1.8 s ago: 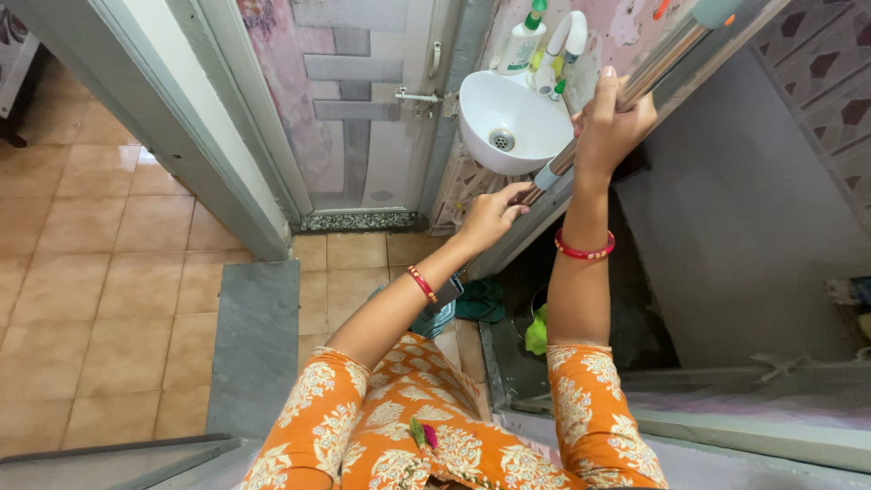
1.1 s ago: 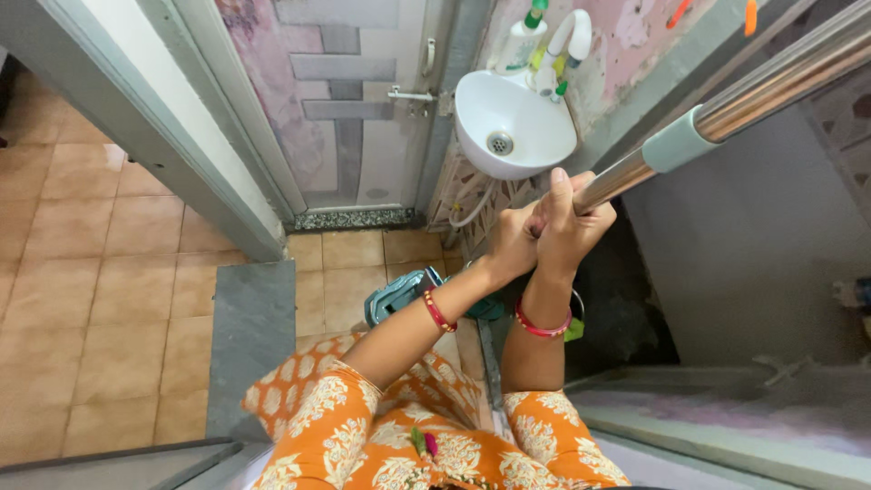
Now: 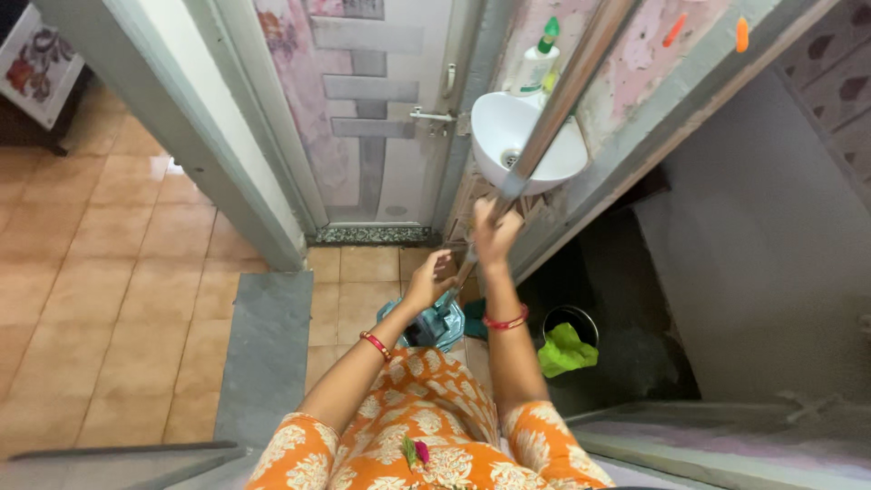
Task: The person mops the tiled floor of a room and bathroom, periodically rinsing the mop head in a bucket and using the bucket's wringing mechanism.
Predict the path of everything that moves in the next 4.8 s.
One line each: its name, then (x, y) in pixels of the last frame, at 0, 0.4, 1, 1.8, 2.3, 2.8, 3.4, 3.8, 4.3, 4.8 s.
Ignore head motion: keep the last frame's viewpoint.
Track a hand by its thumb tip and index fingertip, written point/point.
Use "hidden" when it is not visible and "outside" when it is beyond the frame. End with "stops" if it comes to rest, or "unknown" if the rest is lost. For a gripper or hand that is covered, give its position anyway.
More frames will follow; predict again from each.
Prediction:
flat mop with teal head and steel handle: (476, 248) (475, 228) (299, 209) (98, 275) outside outside outside outside outside outside
left hand: (457, 279)/(447, 250) (457, 242)/(448, 208) (276, 229)/(209, 185) (170, 255)/(158, 269) (121, 270)/(114, 275) (89, 252)/(88, 255) outside outside outside outside
right hand: (481, 204)/(485, 226) (492, 146)/(508, 173) (263, 224)/(277, 237) (161, 262)/(161, 270) (112, 252)/(114, 252) (1, 266)/(6, 261) outside outside outside outside

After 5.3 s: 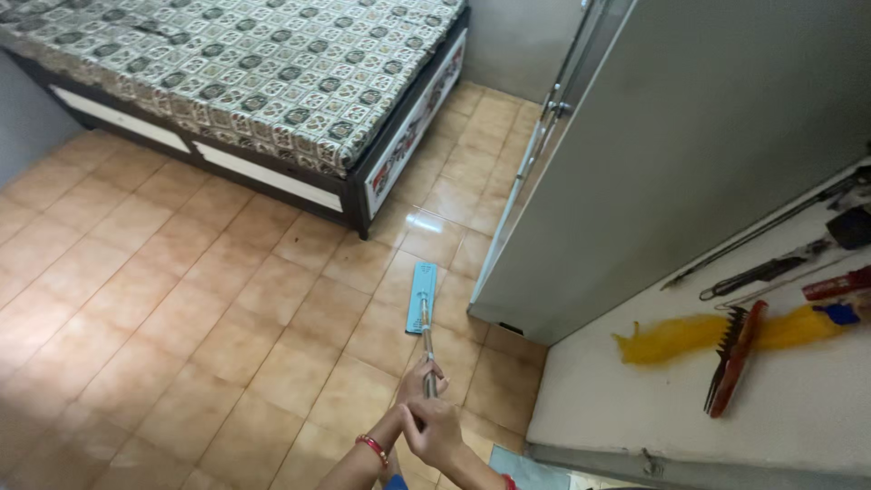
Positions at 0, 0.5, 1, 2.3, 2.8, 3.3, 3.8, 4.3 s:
flat mop with teal head and steel handle: (427, 347) (426, 267) (436, 250) (419, 327) (471, 408) outside (517, 464) outside
left hand: (446, 380)/(436, 376) (419, 338)/(405, 305) (383, 354)/(381, 333) (460, 427)/(456, 418) (526, 486)/(513, 485) outside outside outside
right hand: (400, 409)/(411, 420) (402, 312)/(407, 321) (418, 288)/(421, 294) (444, 402)/(444, 407) outside outside outside outside

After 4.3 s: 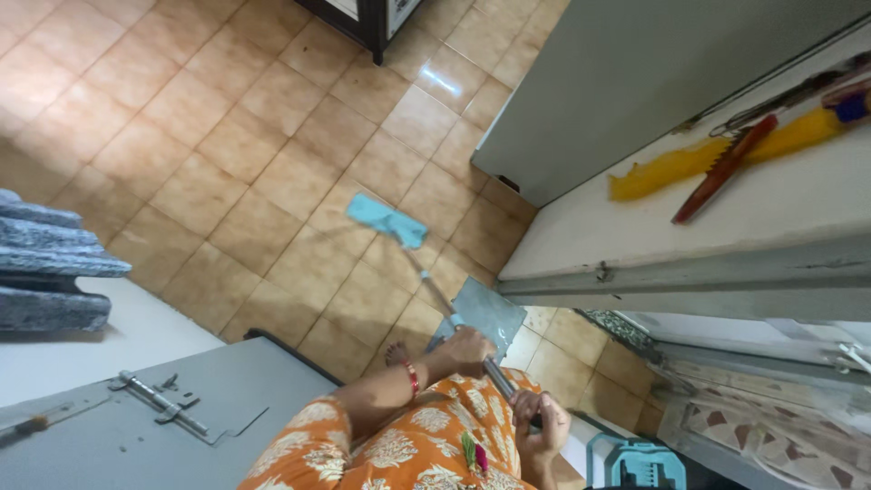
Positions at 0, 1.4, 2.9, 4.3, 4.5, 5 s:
flat mop with teal head and steel handle: (426, 278) (411, 399) outside outside outside outside
left hand: (483, 365)/(482, 363) (476, 399)/(470, 408) outside outside outside outside
right hand: (549, 402)/(532, 418) (504, 465)/(518, 476) outside outside outside outside

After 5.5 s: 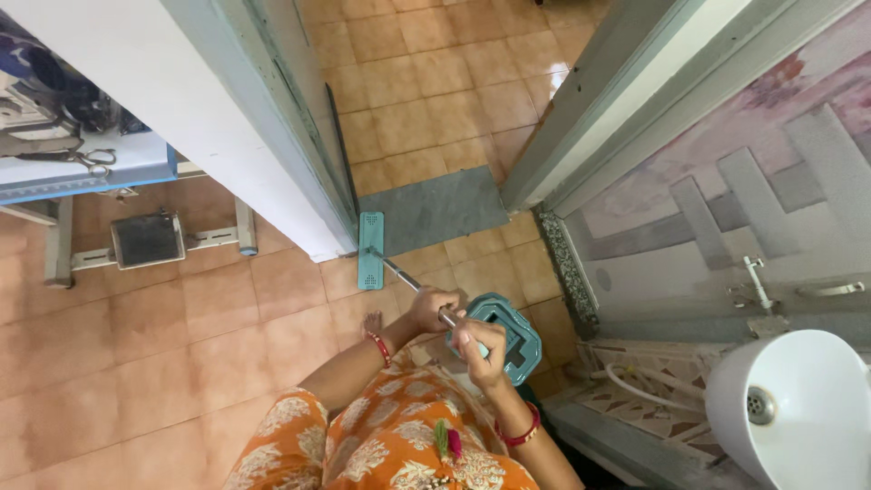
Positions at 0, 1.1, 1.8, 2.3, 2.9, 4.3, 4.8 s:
flat mop with teal head and steel handle: (406, 279) (424, 247) (411, 127) (406, 56) (428, 100) (436, 229) (443, 237)
left hand: (465, 314)/(446, 310) (459, 294)/(449, 289) (429, 188)/(427, 175) (415, 97)/(413, 90) (431, 141)/(432, 145) (435, 285)/(433, 280) (435, 316)/(437, 300)
right hand: (461, 331)/(456, 345) (436, 317)/(435, 324) (407, 192)/(410, 199) (394, 99)/(396, 109) (412, 147)/(415, 144) (423, 275)/(414, 279) (427, 300)/(416, 300)

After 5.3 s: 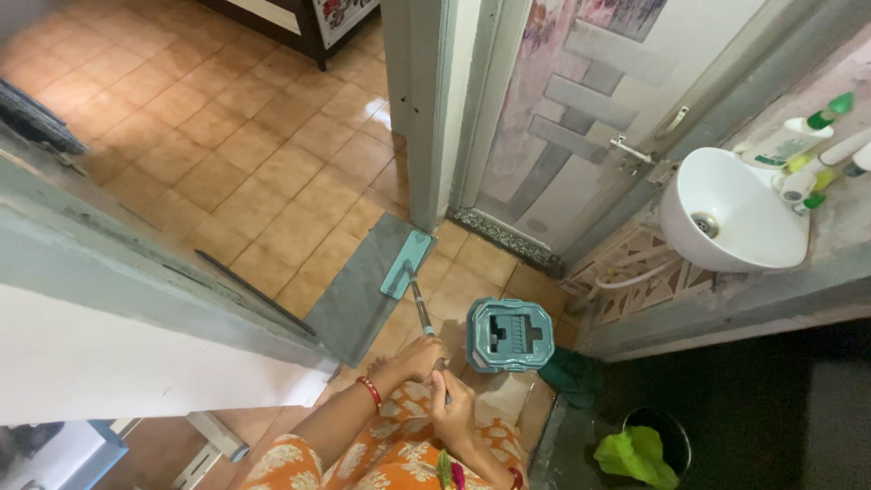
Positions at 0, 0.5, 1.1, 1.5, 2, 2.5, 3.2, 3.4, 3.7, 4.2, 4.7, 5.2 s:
flat mop with teal head and steel handle: (422, 310) (393, 330) (360, 311) (336, 338) (360, 343) (381, 301) (371, 303) (374, 315) (385, 313) (408, 302) (440, 310) (449, 334)
left hand: (443, 373)/(441, 365) (432, 421)/(421, 411) (395, 360)/(389, 354) (375, 387)/(363, 383) (381, 401)/(368, 397) (383, 355)/(379, 353) (373, 360)/(371, 359) (380, 369)/(376, 367) (379, 376)/(384, 375) (411, 347)/(412, 345) (435, 364)/(433, 357) (436, 390)/(439, 380)
right hand: (436, 375)/(432, 382) (433, 424)/(424, 423) (373, 369)/(364, 368) (307, 401)/(311, 417) (311, 429)/(315, 444) (328, 385)/(330, 391) (306, 406)/(314, 408) (312, 412)/(322, 422) (326, 423)/(330, 429) (362, 379)/(370, 389) (391, 380)/(393, 393) (425, 399)/(409, 405)

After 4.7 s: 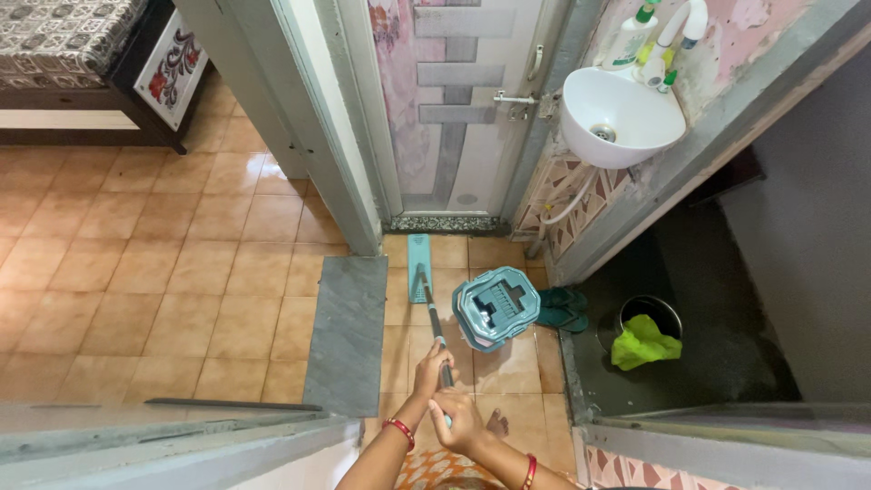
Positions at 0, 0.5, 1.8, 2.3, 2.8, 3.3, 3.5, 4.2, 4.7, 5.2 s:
flat mop with teal head and steel handle: (434, 318) (453, 335) (404, 345) (398, 255) (423, 216) (412, 212) (413, 224) (407, 294) (364, 332) (376, 387)
teal mop bucket with wringer lid: (495, 308) (495, 308) (495, 308) (495, 308) (495, 308) (493, 307) (497, 304) (498, 342) outside outside
left hand: (452, 367)/(448, 363) (467, 390)/(464, 379) (420, 331)/(416, 341) (390, 226)/(385, 243) (420, 198)/(414, 206) (402, 188)/(395, 199) (404, 201)/(397, 213) (404, 273)/(397, 284) (348, 304)/(342, 318) (352, 366)/(348, 371)
right hand: (430, 406)/(437, 416) (467, 403)/(455, 417) (453, 384)/(464, 352) (506, 362)/(503, 369) (486, 340)/(486, 343) (484, 333)/(478, 336) (498, 326)/(492, 323) (510, 358)/(504, 357) outside outside

